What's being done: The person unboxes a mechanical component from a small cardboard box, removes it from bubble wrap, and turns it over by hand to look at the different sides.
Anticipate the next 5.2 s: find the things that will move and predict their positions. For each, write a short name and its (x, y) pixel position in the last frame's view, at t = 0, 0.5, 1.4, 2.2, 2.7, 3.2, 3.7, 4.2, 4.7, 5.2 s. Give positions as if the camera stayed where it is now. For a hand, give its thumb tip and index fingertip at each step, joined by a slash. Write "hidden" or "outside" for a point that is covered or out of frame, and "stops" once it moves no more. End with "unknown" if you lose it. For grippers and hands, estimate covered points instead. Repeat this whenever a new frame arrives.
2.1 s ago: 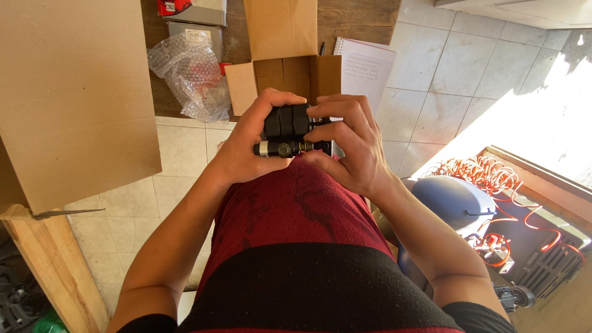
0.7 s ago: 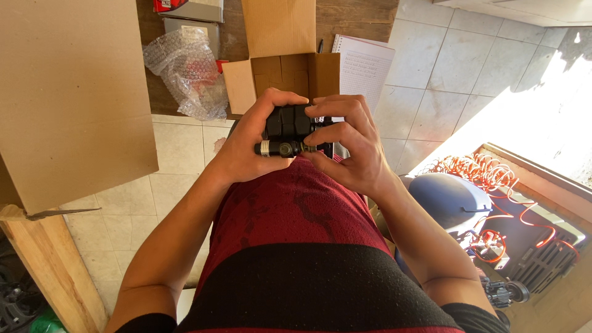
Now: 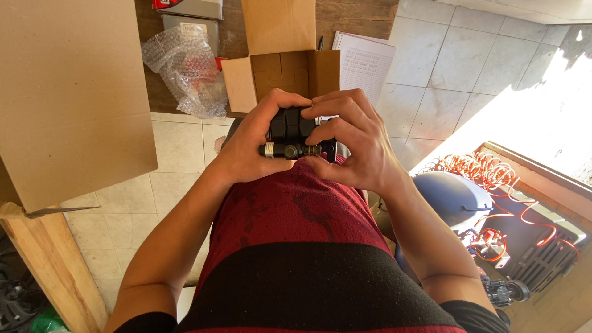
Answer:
left hand: (293, 160)/(308, 105) (298, 159)/(311, 101) (291, 154)/(304, 98) (293, 149)/(301, 93) (291, 156)/(302, 99) stops
right hand: (300, 157)/(309, 143) (308, 156)/(312, 145) (306, 144)/(307, 141) (309, 142)/(309, 133) (306, 154)/(316, 131) (307, 152)/(315, 135) (306, 153)/(314, 137) (302, 162)/(312, 137) (305, 151)/(312, 143) (297, 157)/(309, 129)

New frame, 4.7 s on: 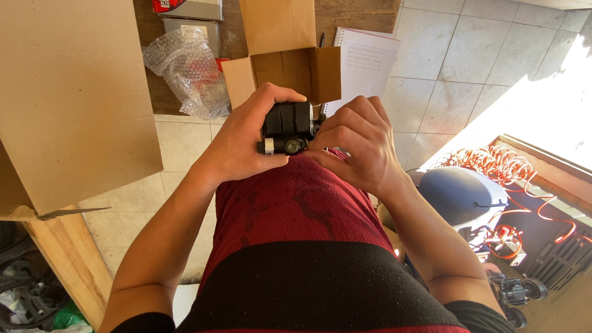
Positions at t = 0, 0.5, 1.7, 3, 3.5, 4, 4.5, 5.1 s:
right hand: (303, 152)/(310, 144) (295, 158)/(306, 130) (295, 153)/(305, 135) (295, 162)/(307, 134) (306, 150)/(317, 135) (318, 154)/(328, 132) (311, 162)/(326, 141) (304, 154)/(311, 140)

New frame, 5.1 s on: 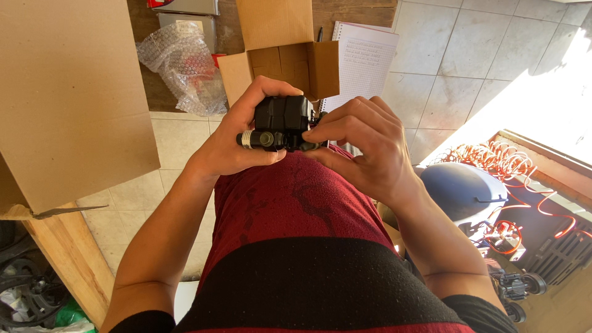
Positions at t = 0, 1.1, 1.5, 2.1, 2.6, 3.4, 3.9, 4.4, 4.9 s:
left hand: (286, 154)/(298, 94) (284, 151)/(295, 96) (284, 150)/(296, 96) (293, 156)/(301, 102) (295, 157)/(305, 105) (292, 155)/(303, 103) (286, 153)/(296, 102) stops
right hand: (302, 150)/(309, 135) (298, 152)/(309, 134) (305, 150)/(313, 134) (309, 144)/(319, 138) (312, 162)/(324, 141) (306, 158)/(317, 132) (303, 151)/(310, 134) (299, 154)/(306, 137) (299, 153)/(308, 138)

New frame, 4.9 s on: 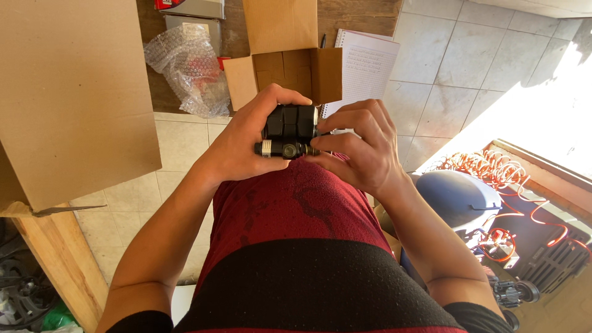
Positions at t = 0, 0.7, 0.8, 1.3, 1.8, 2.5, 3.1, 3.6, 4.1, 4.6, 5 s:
black metal brake caliper: (293, 132) (293, 132) (293, 132) (293, 130) (294, 131) (298, 134) (299, 134) (295, 135) (286, 141) (328, 154) (358, 171)
left hand: (294, 158)/(306, 107) (294, 157)/(306, 105) (294, 159)/(306, 106) (294, 158)/(305, 105) (296, 156)/(307, 104) (298, 160)/(310, 108) (298, 158)/(312, 107) (298, 161)/(306, 109) (287, 167)/(298, 116) (325, 176)/(340, 125) (353, 191)/(366, 142)
right hand: (306, 156)/(315, 142) (305, 156)/(316, 143) (308, 162)/(317, 137) (308, 163)/(316, 136) (310, 162)/(315, 137) (303, 166)/(314, 140) (308, 151)/(316, 145) (299, 167)/(310, 134) (297, 164)/(306, 146) (344, 180)/(347, 161) (373, 193)/(376, 180)

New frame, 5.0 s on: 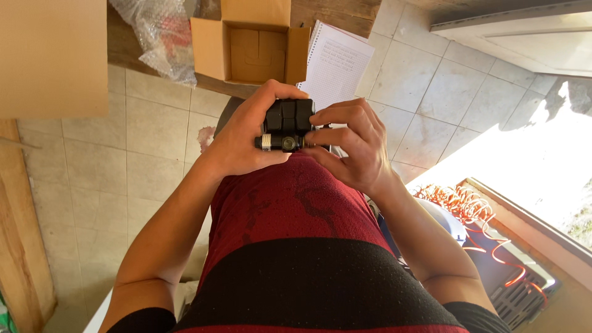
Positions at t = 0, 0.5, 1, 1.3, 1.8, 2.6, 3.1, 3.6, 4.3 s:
black metal brake caliper: (292, 126) (284, 131) (225, 87) (210, 74) (221, 62) (264, 51) (277, 73) (246, 59) (246, 57)
left hand: (288, 151)/(304, 97) (283, 154)/(292, 101) (219, 112)/(231, 53) (204, 80)/(226, 47) (217, 32)/(248, 58) (267, 67)/(261, 40) (256, 99)/(237, 29) (251, 90)/(239, 37) (248, 76)/(240, 54)
right hand: (302, 150)/(308, 136) (284, 156)/(297, 117) (253, 115)/(265, 74) (243, 95)/(252, 75) (230, 67)/(242, 34) (278, 58)/(277, 26) (317, 38)/(274, 19) (274, 10)/outside (265, 42)/(233, 16)

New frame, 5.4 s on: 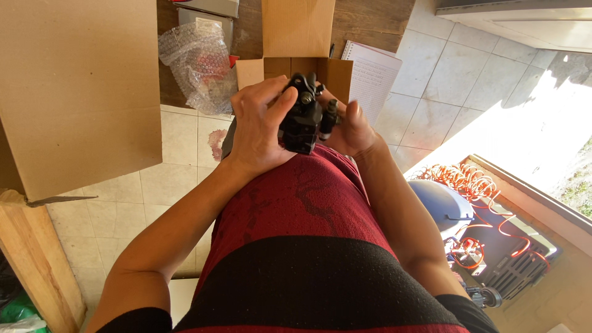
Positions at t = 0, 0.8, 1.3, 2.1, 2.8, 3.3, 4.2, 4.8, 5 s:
black metal brake caliper: (306, 114) (311, 108) (312, 105) (301, 125) (307, 115) (301, 112) (379, 125) (384, 122) (401, 121)
clear bubble wrap bag: (199, 66) (199, 66) (199, 66) (199, 66) (199, 66) (199, 66) (293, 103) (327, 110) (336, 105)
left hand: (318, 125)/(298, 89) (297, 99)/(287, 67) (294, 107)/(290, 87) (292, 99)/(316, 113) (273, 120)/(289, 119) (239, 120)/(224, 94) (285, 150)/(272, 158) (330, 146)/(316, 149) (318, 150)/(304, 145)
right hand: (355, 102)/(298, 83) (319, 132)/(316, 93) (313, 124)/(326, 99) (299, 146)/(290, 108) (313, 104)/(305, 95) (318, 96)/(297, 97) (422, 108)/(373, 114) (399, 123)/(370, 97) (420, 124)/(392, 91)

